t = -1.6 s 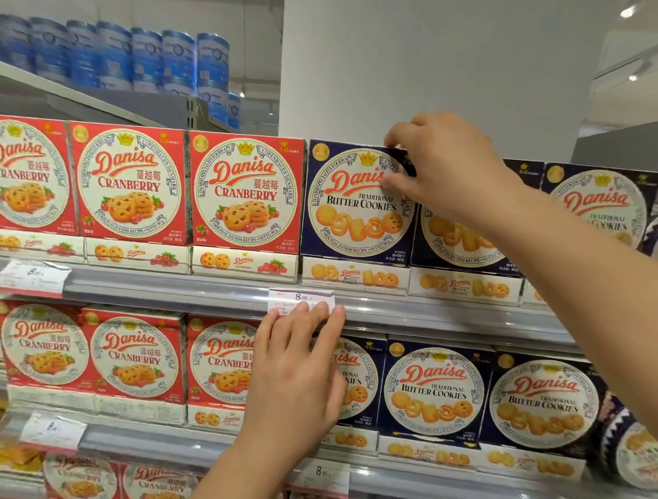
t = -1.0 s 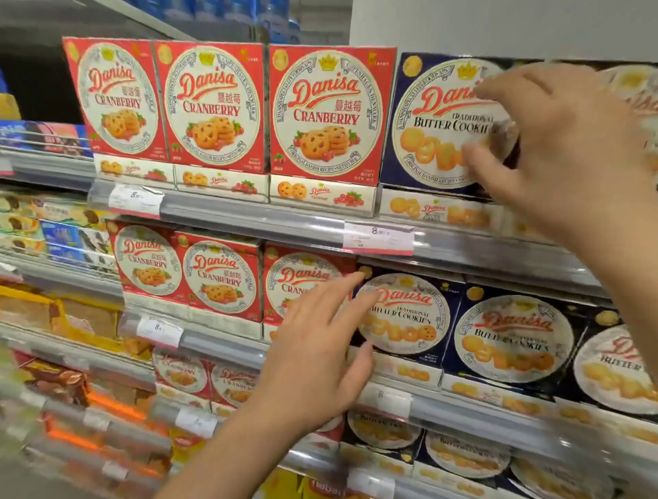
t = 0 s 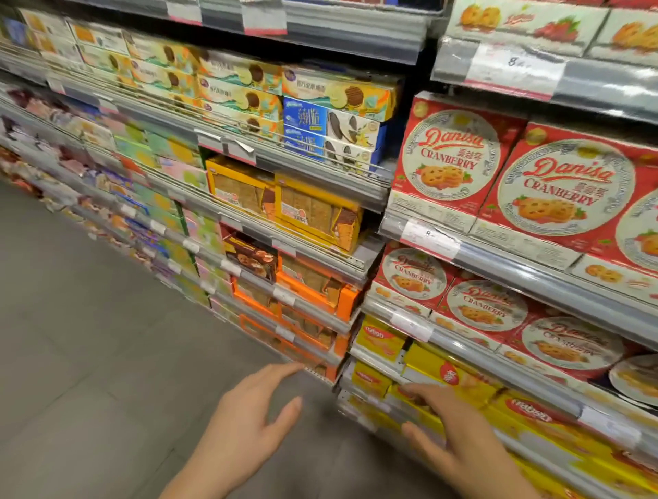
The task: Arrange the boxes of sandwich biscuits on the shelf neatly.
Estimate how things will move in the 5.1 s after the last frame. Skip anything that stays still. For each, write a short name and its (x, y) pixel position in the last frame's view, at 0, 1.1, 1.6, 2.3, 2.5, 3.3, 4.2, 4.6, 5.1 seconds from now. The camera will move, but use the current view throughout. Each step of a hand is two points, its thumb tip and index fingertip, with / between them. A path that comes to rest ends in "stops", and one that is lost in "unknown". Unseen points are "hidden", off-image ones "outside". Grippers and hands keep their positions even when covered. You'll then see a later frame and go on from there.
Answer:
yellow sandwich cookie box: (339, 93) (339, 93) (336, 92) (326, 100) (322, 97) (314, 101) (264, 46) outside outside
blue and white Oreo Thins box: hidden hidden outside outside outside outside outside outside (202, 47)
left hand: (300, 402)/(304, 366) (252, 167)/(257, 149) (253, 164)/(262, 131) (244, 120)/(256, 109) (259, 86)/(265, 60) (219, 29)/(233, 31) outside outside (191, 67)/(193, 30)
right hand: (406, 430)/(396, 395) (304, 171)/(309, 153) (326, 110)/(348, 79) (326, 116)/(341, 83) (316, 118)/(340, 88) (307, 125)/(333, 97) (241, 64)/(276, 31) (269, 29)/outside outside

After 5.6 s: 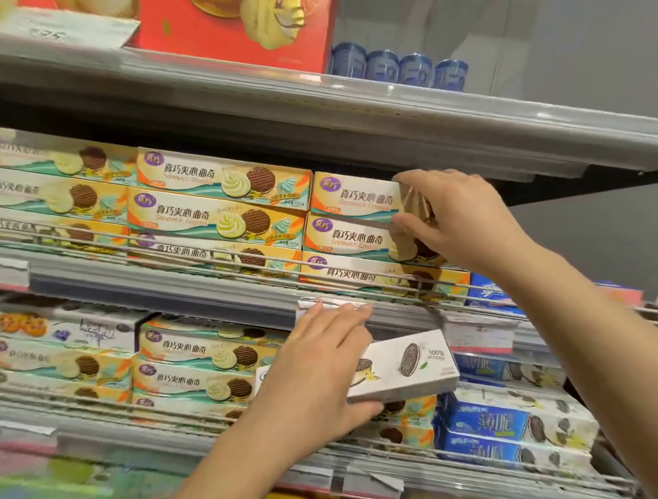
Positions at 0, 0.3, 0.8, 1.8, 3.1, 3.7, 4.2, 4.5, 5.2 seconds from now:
blue and white Oreo Thins box: (365, 370) (363, 370) (363, 368) (561, 488) (505, 382) (501, 388) stops
left hand: (387, 414)/(371, 348) (383, 418)/(368, 350) (387, 422)/(371, 353) (494, 498)/(486, 454) (513, 435)/(472, 367) unknown
right hand: (389, 216)/(393, 176) (390, 211)/(391, 178) (445, 347)/(436, 302) outside (587, 415)/(594, 388) (596, 453)/(598, 418) (589, 461)/(592, 421) outside/(586, 476) outside/(491, 493)

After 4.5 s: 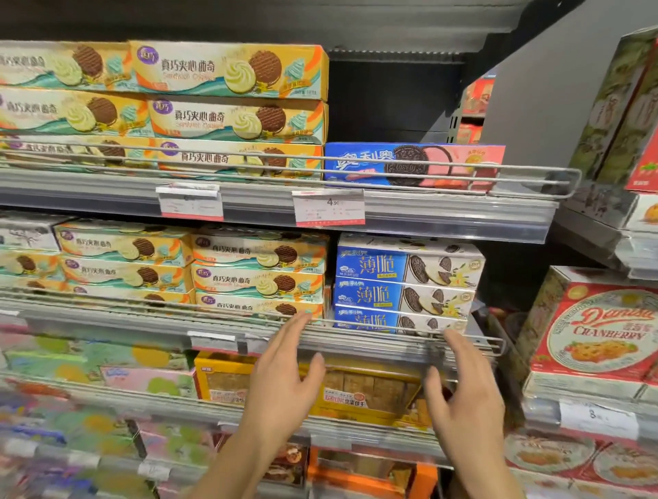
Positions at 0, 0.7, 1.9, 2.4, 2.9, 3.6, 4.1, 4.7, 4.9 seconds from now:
green biscuit box: (139, 357) (139, 357) (139, 357) (141, 359) (127, 371) (46, 426) (23, 403) (20, 408) (28, 420)
pink biscuit box: hidden (43, 343) (43, 343) (43, 343) (43, 343) (43, 343) (43, 343) (24, 354) outside
left hand: (320, 350)/(311, 307) (170, 368)/(158, 325) (54, 371)/(51, 340) (65, 361)/(77, 335) (51, 365)/(73, 340) outside outside outside outside
right hand: (434, 368)/(446, 333) (359, 393)/(373, 352) (138, 383)/(179, 347) (143, 371)/(179, 347) (91, 382)/(138, 380) (19, 415)/(55, 387) outside/(31, 363) outside/(39, 368) (2, 404)/(44, 376)

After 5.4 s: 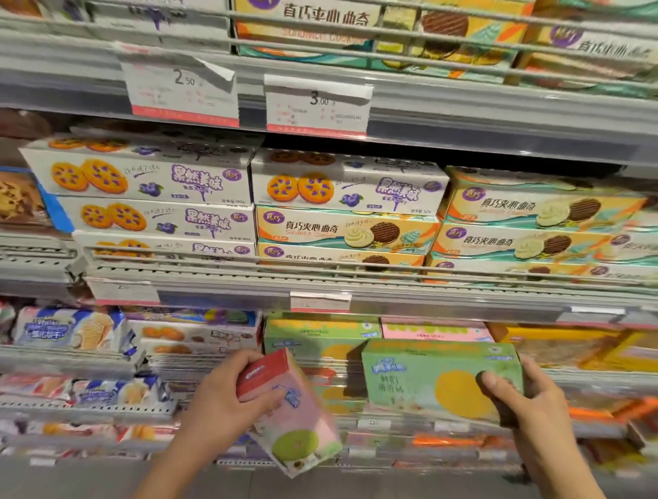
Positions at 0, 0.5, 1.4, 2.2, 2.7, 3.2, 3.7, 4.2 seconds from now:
green biscuit box: (442, 381) (426, 363) (449, 361) (477, 369) (436, 342) (425, 334) (421, 335) (348, 325)
pink biscuit box: (290, 414) (359, 433) (377, 432) (333, 415) (335, 409) (353, 396) (372, 407) (317, 396)
left hand: (286, 395)/(270, 367) (363, 425)/(349, 388) (373, 424)/(366, 391) (357, 418)/(348, 375) (352, 408)/(344, 372) (368, 401)/(352, 361) (383, 412)/(363, 379) (318, 392)/(305, 357)
right hand: (481, 381)/(487, 356) (465, 377)/(473, 346) (490, 390)/(489, 350) (516, 397)/(516, 361) (468, 363)/(475, 332) (456, 341)/(488, 331) (469, 343)/(479, 337) (402, 337)/(411, 328)

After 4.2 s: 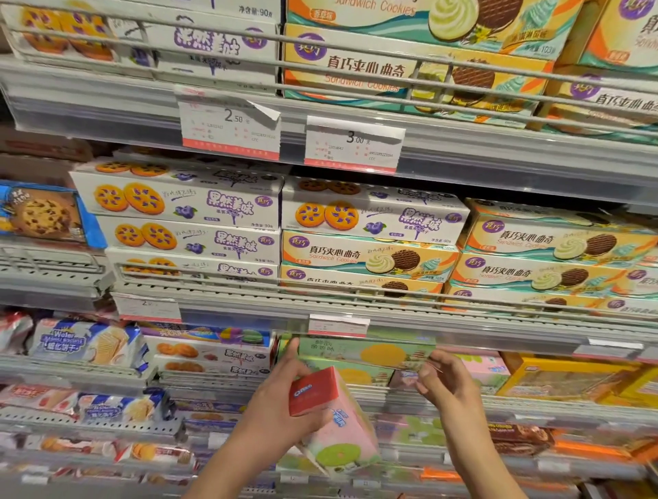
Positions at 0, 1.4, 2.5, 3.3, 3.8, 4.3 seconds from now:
green biscuit box: (365, 350) (336, 348) stops
pink biscuit box: (332, 422) (387, 419) (487, 381) (469, 366) (464, 360) (457, 356)
left hand: (334, 417)/(321, 381) (352, 403)/(332, 377) (384, 435)/(377, 391) (425, 394)/(412, 350) (438, 390)/(413, 341) (438, 388)/(410, 334)
right hand: (418, 364)/(426, 354) (447, 447)/(442, 419) (544, 415)/(560, 387) (528, 388)/(539, 377) (518, 371)/(536, 352) (515, 373)/(527, 352)

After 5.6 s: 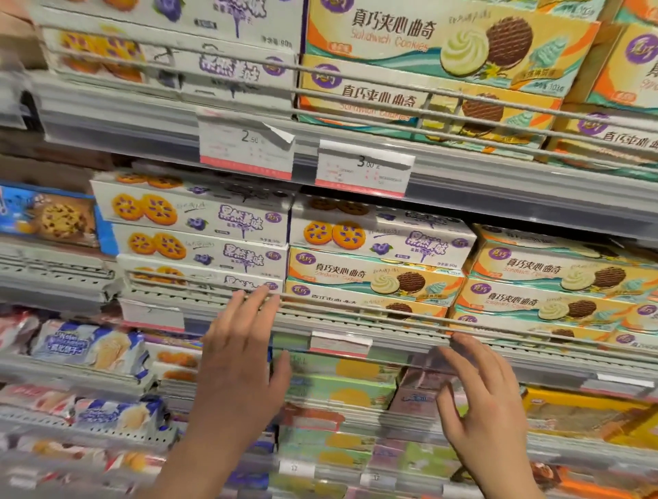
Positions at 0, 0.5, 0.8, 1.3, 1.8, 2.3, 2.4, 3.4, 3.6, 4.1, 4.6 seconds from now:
white and purple blueberry biscuit box: (380, 235) (376, 231) (378, 234) (380, 241) (385, 280) (448, 237) (436, 221) (319, 79) (265, 33) outside outside
yellow sandwich cookie box: hidden hidden hidden outside outside outside outside (147, 86) (97, 102) (114, 172) (107, 148)
left hand: (280, 354)/(271, 299) (275, 340)/(274, 296) (272, 343)/(276, 294) (276, 351)/(274, 301) (257, 315)/(265, 278) outside outside (63, 139)/(97, 96) (19, 148)/(82, 101) (53, 215)/(60, 177) (54, 197)/(47, 167)
right hand: (445, 384)/(441, 350) (393, 268)/(408, 223) (373, 283)/(407, 238) (381, 285)/(402, 233) (420, 331)/(442, 272) (450, 317)/(486, 250) (435, 305)/(478, 242) (338, 194)/(411, 117) (320, 148)/(374, 32) outside outside

